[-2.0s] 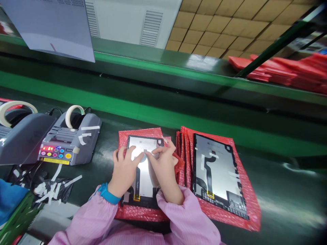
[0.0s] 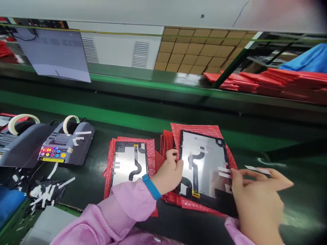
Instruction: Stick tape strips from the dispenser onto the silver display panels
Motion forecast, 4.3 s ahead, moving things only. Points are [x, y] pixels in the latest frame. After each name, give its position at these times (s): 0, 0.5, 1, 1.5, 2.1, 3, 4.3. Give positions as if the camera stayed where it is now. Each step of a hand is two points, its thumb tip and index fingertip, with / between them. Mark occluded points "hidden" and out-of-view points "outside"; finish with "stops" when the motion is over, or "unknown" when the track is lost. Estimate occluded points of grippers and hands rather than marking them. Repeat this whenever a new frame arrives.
silver display panel: [205, 170] [183, 172] stops
silver display panel: [130, 167] [130, 167] [130, 167] [131, 176] [127, 169] [135, 169] [127, 177]
red bubble wrap bag: [199, 131] [191, 138] stops
red bubble wrap bag: [134, 140] [134, 140] [134, 140] [131, 140] [130, 128] [134, 134] [128, 142]
white tape strip: [257, 169] [200, 167] [156, 150] [121, 130] [108, 124] [248, 195] [98, 179]
left hand: [178, 160]/[177, 152] [125, 185]/[133, 180] [134, 208]/[140, 201] [135, 238]/[142, 235] [142, 243]/[154, 239] [117, 166]/[119, 157] [102, 190]/[116, 179]
right hand: [231, 169]/[246, 175] [184, 173]/[200, 166] [154, 159]/[162, 147] [128, 144]/[127, 131] [121, 141]/[127, 121] [216, 180]/[242, 184] [117, 174]/[118, 173]

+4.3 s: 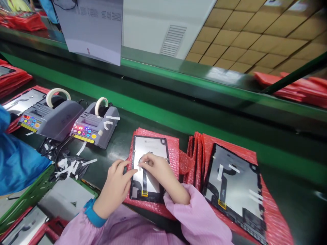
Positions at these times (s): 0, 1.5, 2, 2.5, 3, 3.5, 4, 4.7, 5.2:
white tape strip: [82, 148] [82, 148] [42, 148] [27, 136] [30, 135] [145, 169] [162, 156] [150, 150] [150, 150]
white tape strip: hidden hidden [83, 149] [83, 149] [6, 139] [124, 148] hidden hidden [144, 137]
left hand: [125, 177]/[140, 169] [132, 169]/[143, 164] [44, 144]/[59, 148] [23, 133]/[27, 140] [26, 133]/[15, 139] [130, 171]/[126, 150] [141, 163]/[152, 155] [142, 153]/[150, 142] [147, 150]/[149, 141]
right hand: [140, 165]/[141, 164] [152, 156]/[150, 150] [152, 167]/[150, 166] [160, 179]/[156, 175] [161, 180]/[157, 176] [155, 175]/[151, 170] [175, 157]/[172, 162] [153, 150]/[152, 154] [152, 150]/[152, 153]

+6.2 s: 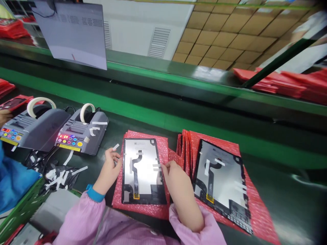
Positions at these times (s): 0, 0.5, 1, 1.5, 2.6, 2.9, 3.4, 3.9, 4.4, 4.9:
silver display panel: [143, 171] [142, 171] [204, 172] [224, 178] stops
silver display panel: hidden hidden [146, 171] [146, 171] [145, 175] [145, 174] [134, 156] [134, 150] [121, 137] [211, 190]
red bubble wrap bag: [146, 135] [145, 135] [215, 123] [219, 139] stops
red bubble wrap bag: hidden hidden [146, 136] [146, 136] [141, 134] [153, 130] [148, 192] [128, 182] [109, 170] [120, 162]
white tape strip: [131, 166] [131, 166] [182, 159] [206, 165] stops
white tape strip: [140, 154] [140, 154] [200, 145] [216, 157] stops
white tape strip: [115, 147] [120, 150] [112, 143] [122, 144] [100, 152] [95, 155] [92, 153] [89, 150] [54, 123] [114, 78]
left hand: [120, 158]/[116, 150] [122, 161]/[120, 154] [122, 158]/[113, 150] [124, 160]/[124, 151] [105, 171]/[98, 158] [99, 173]/[93, 161] [104, 174]/[110, 164] [105, 163]/[90, 151] [99, 159]/[62, 129] [121, 148]/[123, 94]
right hand: [165, 165]/[166, 169] [165, 164]/[164, 170] [233, 169]/[243, 159] [222, 172]/[222, 166] [141, 145]/[142, 136] [141, 143]/[142, 142] [156, 122]/[154, 123] [152, 122]/[150, 118] [154, 135]/[157, 120] [245, 172]/[224, 147]

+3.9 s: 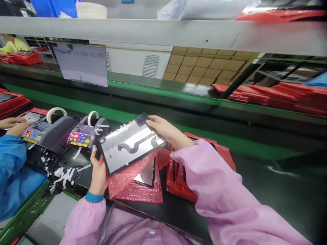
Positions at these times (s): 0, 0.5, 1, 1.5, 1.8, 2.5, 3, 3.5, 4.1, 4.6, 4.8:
silver display panel: [132, 144] [122, 133] [181, 156] [167, 181] [139, 166] [134, 166] stops
red bubble wrap bag: [128, 177] [111, 166] [121, 156] [128, 169] [151, 144] stops
white tape strip: [94, 149] [74, 122] [117, 90] [157, 125] [129, 102] [129, 170] [134, 156] [136, 153] [133, 152] stops
left hand: [109, 152]/[96, 147] [107, 142]/[80, 124] [122, 129]/[123, 100] [145, 126]/[149, 114] [125, 121]/[130, 110] [124, 186]/[130, 175] [126, 171]/[132, 164] [129, 162]/[133, 156] [121, 159]/[130, 151] [125, 156]/[132, 154] [124, 156]/[132, 154]
right hand: [144, 121]/[143, 120] [146, 131]/[149, 121] [191, 136]/[185, 129] [177, 165]/[180, 164] [145, 153]/[146, 154] [128, 170]/[130, 170] [136, 152]/[138, 157] [139, 150]/[139, 155] [137, 152]/[133, 155] [137, 152]/[134, 155] [139, 153]/[137, 150]

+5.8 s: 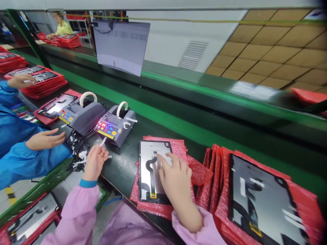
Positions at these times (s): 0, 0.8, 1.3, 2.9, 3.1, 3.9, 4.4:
silver display panel: [156, 171] [156, 171] [156, 171] [171, 166] [219, 179] [283, 205] [283, 205]
silver display panel: hidden hidden hidden hidden [160, 161] [160, 161] [166, 171]
red bubble wrap bag: [178, 148] [178, 148] [178, 148] [197, 165] [254, 173] [307, 201] [307, 201]
white tape strip: [155, 155] hidden hidden [168, 149] [207, 151] [260, 178] [260, 178]
white tape strip: [103, 142] [151, 172] [146, 171] [154, 161] [185, 165] [246, 182] [246, 182]
left hand: [99, 144]/[101, 150] [150, 181]/[151, 175] [139, 176]/[148, 173] [149, 156]/[148, 148] [182, 156]/[181, 148] [146, 165]/[146, 162] [147, 168]/[144, 169]
right hand: [166, 166]/[158, 156] [151, 166]/[154, 168] [147, 167]/[149, 169] [207, 163]/[199, 164] [253, 180]/[255, 169] [268, 199]/[270, 187] [182, 188]/[187, 184]

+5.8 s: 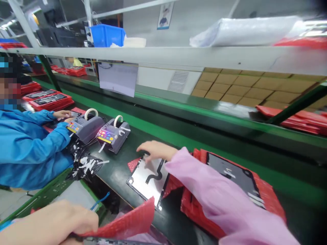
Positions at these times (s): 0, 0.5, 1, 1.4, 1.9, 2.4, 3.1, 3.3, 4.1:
silver display panel: hidden hidden outside [139, 187] [156, 168] [151, 172] stops
red bubble wrap bag: hidden hidden [119, 221] [117, 195] [149, 198] [140, 198] stops
red bubble wrap bag: [173, 185] [165, 184] [144, 188] [124, 193] stops
white tape strip: [102, 148] [102, 148] [102, 148] [102, 148] [102, 148] [103, 147] [56, 135] [81, 141] [46, 134]
white tape strip: hidden hidden hidden hidden hidden hidden [101, 146] [104, 149] [62, 132]
right hand: [146, 161]/[137, 152] [142, 165]/[139, 160] unknown

